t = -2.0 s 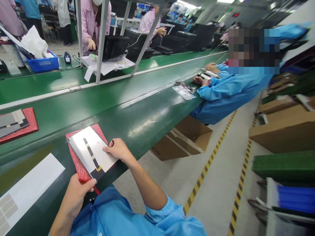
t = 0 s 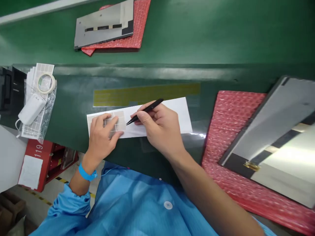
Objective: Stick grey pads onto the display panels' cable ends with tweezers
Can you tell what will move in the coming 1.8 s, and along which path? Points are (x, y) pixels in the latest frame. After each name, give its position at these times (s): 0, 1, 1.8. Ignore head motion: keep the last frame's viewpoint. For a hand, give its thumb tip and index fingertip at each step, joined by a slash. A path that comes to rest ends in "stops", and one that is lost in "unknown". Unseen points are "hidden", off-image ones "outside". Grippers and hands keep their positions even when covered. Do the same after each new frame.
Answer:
black tweezers: (145, 111) (138, 110) outside
small grey adhesive pad: (120, 127) (120, 127) (266, 137)
white backing sheet of grey pads: (139, 119) (127, 117) (140, 110)
left hand: (119, 129)/(117, 117) (122, 130)/(119, 117) (119, 124)/(123, 109)
right hand: (136, 108)/(138, 114) (129, 109)/(132, 114) outside

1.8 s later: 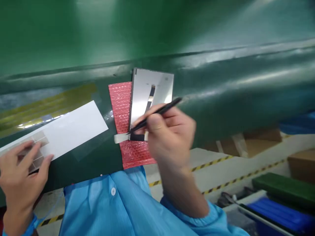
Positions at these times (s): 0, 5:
silver display panel with ribbon cable: (152, 102) (164, 94)
black tweezers: (156, 115) (176, 112)
small grey adhesive pad: (122, 138) (144, 137)
white backing sheet of grey pads: (52, 139) (42, 139)
left hand: (48, 154)/(37, 142) (135, 135)/(143, 128)
right hand: (144, 111)/(143, 117) (165, 115)/(169, 113)

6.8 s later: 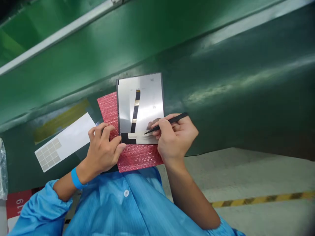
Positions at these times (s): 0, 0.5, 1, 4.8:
silver display panel with ribbon cable: (141, 109) (135, 118) (130, 122) hidden
red bubble wrap bag: (125, 134) (131, 142) (127, 143) hidden
black tweezers: (166, 123) (169, 111) (155, 108) hidden
left hand: (123, 143)/(122, 138) (109, 123)/(110, 120) (102, 123)/(109, 122) (38, 127)/(38, 121)
right hand: (159, 119)/(162, 121) (162, 111)/(163, 116) (146, 114)/(150, 103) unknown

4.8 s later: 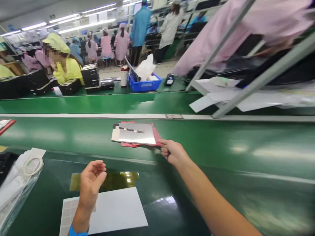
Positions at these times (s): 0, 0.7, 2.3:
black tweezers: hidden (200, 188) (181, 221)
white backing sheet of grey pads: (103, 211) (103, 211) (103, 202)
left hand: (106, 170)/(103, 162) (118, 177)/(116, 171) (114, 197)/(119, 184)

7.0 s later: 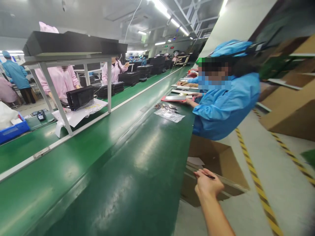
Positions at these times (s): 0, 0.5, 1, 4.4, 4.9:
black tweezers: (207, 175) (96, 208) outside outside outside
right hand: (203, 165)/(203, 168) (94, 213)/(88, 194) outside outside outside

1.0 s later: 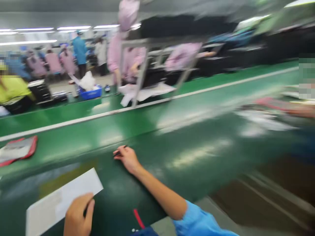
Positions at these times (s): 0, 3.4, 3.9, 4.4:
black tweezers: (120, 151) (112, 150) (112, 155) (114, 158)
white backing sheet of grey pads: (63, 202) (98, 207) stops
strip of yellow tape pieces: (66, 176) (66, 176) (66, 176) (33, 201)
right hand: (118, 148)/(119, 152) (108, 145)/(108, 150) (110, 151)/(111, 154) (109, 155)/(112, 157)

